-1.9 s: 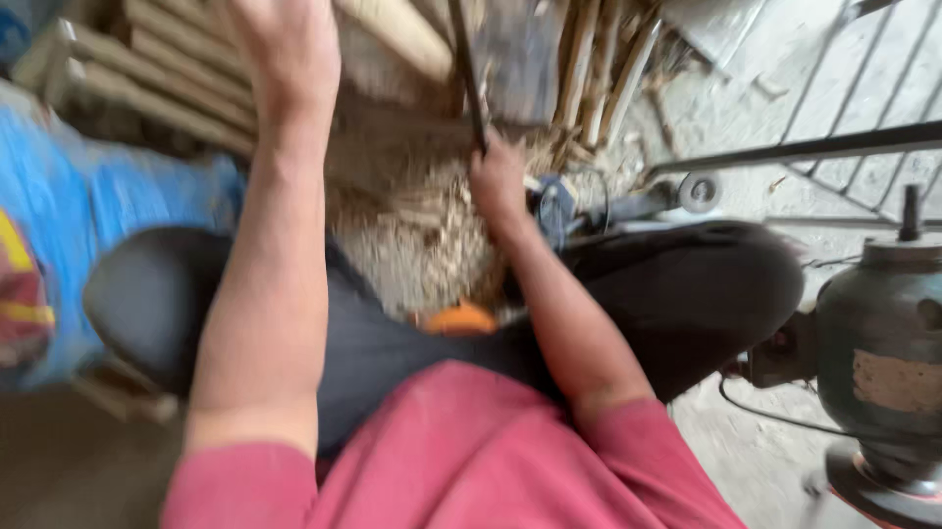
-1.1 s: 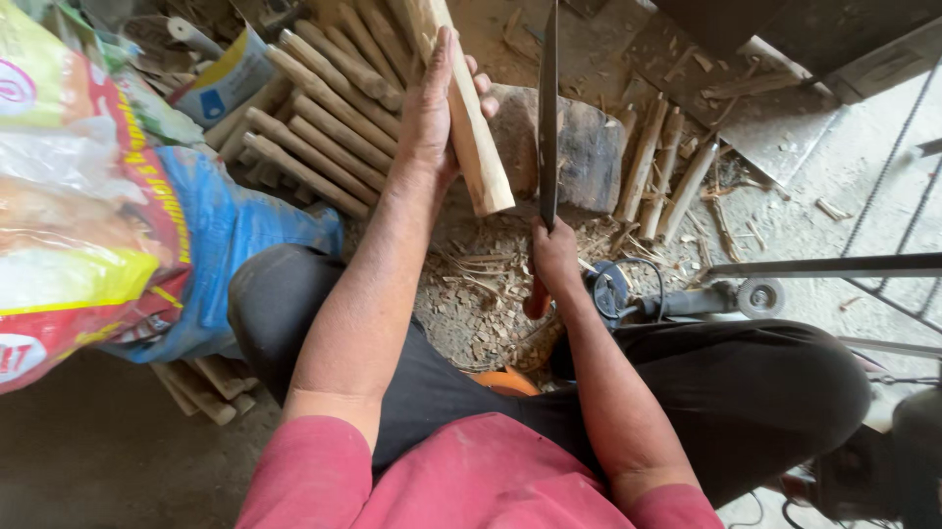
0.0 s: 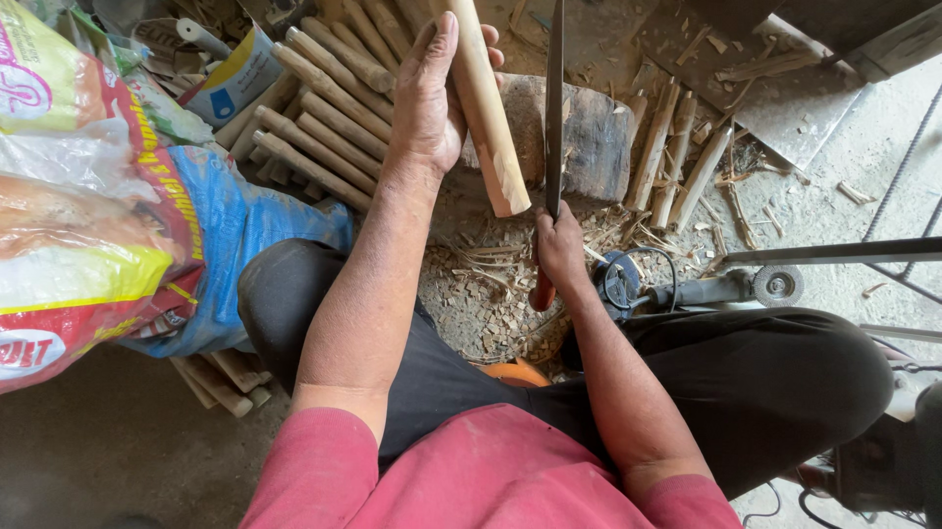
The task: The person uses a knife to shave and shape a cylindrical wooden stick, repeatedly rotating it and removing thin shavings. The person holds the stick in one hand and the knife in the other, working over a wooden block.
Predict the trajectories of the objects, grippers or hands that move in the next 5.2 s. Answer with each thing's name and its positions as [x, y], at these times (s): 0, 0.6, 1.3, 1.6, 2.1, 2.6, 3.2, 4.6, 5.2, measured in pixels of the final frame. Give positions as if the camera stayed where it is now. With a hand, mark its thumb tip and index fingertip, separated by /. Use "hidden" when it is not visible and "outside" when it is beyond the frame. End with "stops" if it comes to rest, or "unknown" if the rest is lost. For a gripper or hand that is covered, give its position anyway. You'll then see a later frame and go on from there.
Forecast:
wooden stick with metal ferrule: [474, 85] [475, 82] [456, 78] [464, 79] [482, 85] [494, 115] [466, 96] [486, 125] [497, 121]
long knife with red handle: [553, 144] [548, 145] [554, 146] [552, 149] [570, 130] [545, 143] [512, 138] [605, 176] [538, 155]
left hand: [445, 27]/[469, 13] [462, 29]/[457, 7] [351, 22]/outside [353, 3]/outside [405, 57]/[429, 23] [449, 112]/[459, 63] [411, 102]/[421, 54] [445, 140]/[454, 81] [451, 137]/[457, 84]
right hand: [545, 212]/[540, 217] [547, 206]/[538, 212] [546, 205]/[538, 212] [544, 207]/[536, 215] [552, 214]/[539, 216] [538, 233]/[531, 232] [528, 235]/[520, 235] [551, 229]/[550, 224] [529, 206]/[530, 210]

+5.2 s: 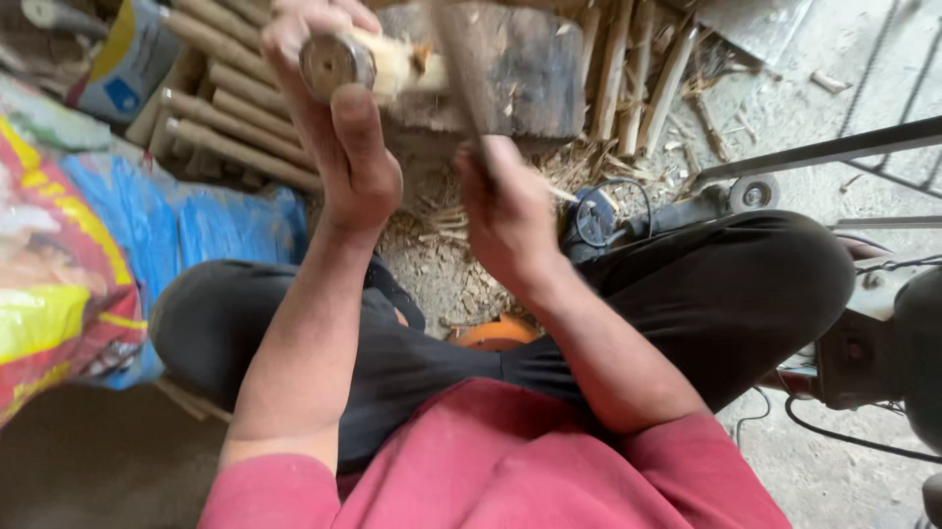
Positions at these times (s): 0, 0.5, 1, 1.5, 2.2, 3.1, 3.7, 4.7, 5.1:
wooden stick with metal ferrule: [390, 68] [390, 66] [381, 124] [449, 135] [394, 57] [394, 91] [415, 93] [403, 106] [404, 86]
long knife with red handle: [468, 96] [418, 94] [426, 77] [459, 66] [486, 97] [430, 71] [465, 102] [440, 102] [455, 94]
left hand: [332, 100]/[333, 28] [302, 105]/[300, 37] [384, 73]/[381, 50] [432, 85]/[440, 58] [398, 71]/outside [415, 118]/[359, 39] [415, 116]/[350, 45] [417, 113]/[360, 52] [439, 112]/[369, 42]
right hand: [470, 157]/[472, 161] [455, 172]/[462, 168] [471, 158]/[480, 163] [497, 171]/[493, 160] [500, 208]/[486, 208] [478, 220]/[480, 223] [494, 229]/[493, 224] [473, 196]/[474, 198] [484, 188]/[487, 187]

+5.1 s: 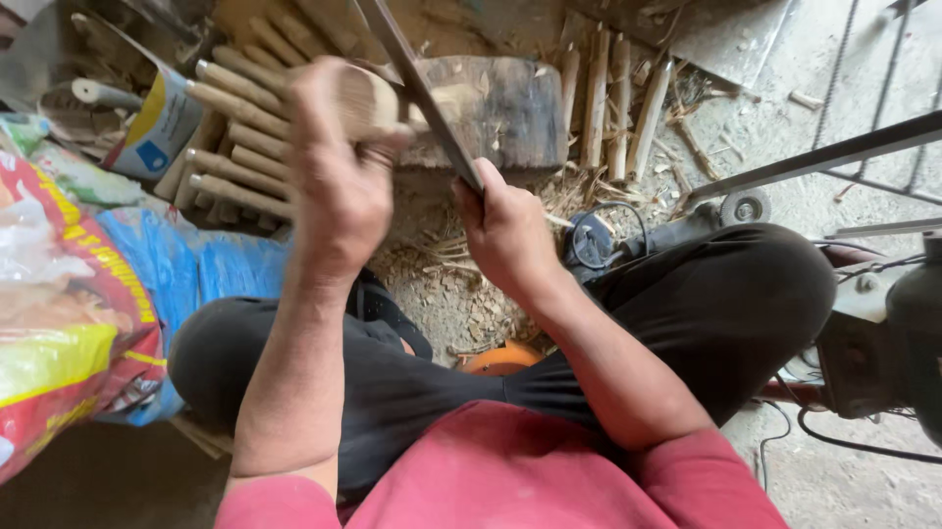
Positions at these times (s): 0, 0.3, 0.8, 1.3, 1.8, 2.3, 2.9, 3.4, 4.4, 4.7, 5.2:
wooden stick with metal ferrule: [386, 107] [389, 127] [384, 124] [398, 102] [393, 100] [405, 102] [394, 96] [381, 94] [376, 92] [387, 87] [246, 85]
long knife with red handle: [433, 115] [443, 123] [425, 133] [442, 117] [450, 123] [450, 119] [436, 120] [473, 125] [477, 112] [486, 132] [523, 147]
left hand: [417, 127]/[353, 73] [412, 121]/[356, 74] [410, 128]/[350, 84] [401, 136]/[331, 79] [382, 119]/[311, 70] [387, 116]/[314, 62] [374, 109]/[302, 52] [372, 117]/[296, 57] [425, 108]/[407, 86] [431, 107]/[406, 79] [319, 124]/[268, 51]
right hand: [465, 194]/[468, 193] [486, 206]/[481, 204] [468, 201]/[465, 195] [464, 182]/[473, 189] [469, 184]/[473, 192] [486, 176]/[487, 188] [488, 178]/[491, 185] [491, 188]/[494, 192] [501, 187]/[501, 181] [508, 190]/[508, 189] [527, 199]/[526, 195]

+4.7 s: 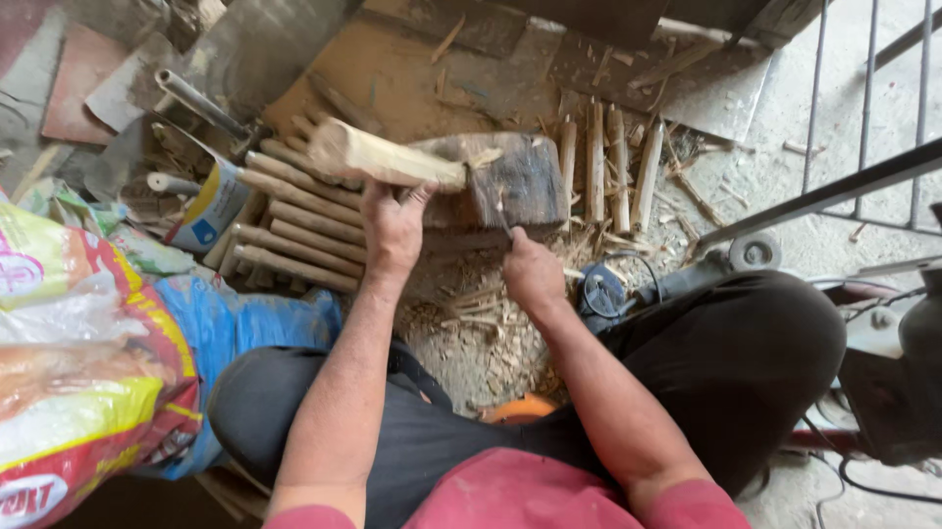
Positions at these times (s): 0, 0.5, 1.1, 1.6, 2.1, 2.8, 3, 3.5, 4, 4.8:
wooden stick with metal ferrule: [395, 163] [273, 178] [356, 179] [403, 209] [403, 184] [405, 208] [406, 211] [404, 216] [403, 228] [389, 213]
long knife with red handle: [489, 191] [526, 200] [524, 176] [487, 170] [459, 176] [442, 191] [440, 190] [438, 196] [427, 206] [420, 180]
left hand: [433, 175]/[410, 154] [328, 203]/[291, 151] [324, 173]/[311, 141] [367, 186]/[407, 176] [410, 228]/[395, 166] [425, 237]/[402, 186] [427, 241]/[403, 190] [430, 244]/[397, 196] [430, 222]/[389, 174] [403, 236]/[375, 188]
right hand: [512, 241]/[513, 239] [533, 247]/[533, 244] [520, 230]/[515, 240] [496, 235]/[489, 240] [478, 260]/[468, 264] [466, 270]/[465, 273] [466, 271]/[462, 273] [468, 276]/[465, 272] [454, 264]/[457, 259] [458, 274]/[455, 264]

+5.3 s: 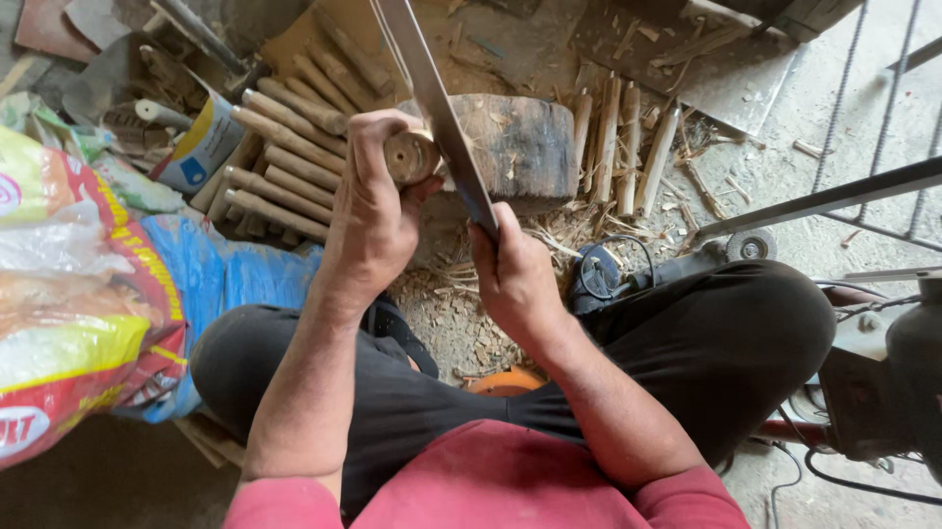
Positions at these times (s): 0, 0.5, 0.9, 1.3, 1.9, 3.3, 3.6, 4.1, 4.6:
wooden stick with metal ferrule: [418, 157] [414, 164] [408, 159] [418, 161] [407, 131] [418, 147] [411, 169] [395, 112] [404, 127]
long knife with red handle: [449, 140] [446, 145] [442, 147] [446, 150] [448, 139] [445, 145] [398, 185] [496, 160] [485, 170]
left hand: [440, 183]/[412, 130] [434, 171]/[407, 119] [435, 167]/[402, 117] [437, 172]/[415, 128] [425, 160]/[401, 121] [390, 146]/[387, 113] [393, 129]/[436, 139] [389, 100]/[378, 72] [372, 71]/[358, 79]
right hand: [480, 233]/[485, 228] [475, 229]/[478, 230] [478, 228]/[482, 224] [472, 219]/[476, 219] [462, 215]/[463, 213] [472, 217]/[478, 218] [476, 256]/[477, 252] [502, 227]/[503, 232] [494, 220]/[495, 227]

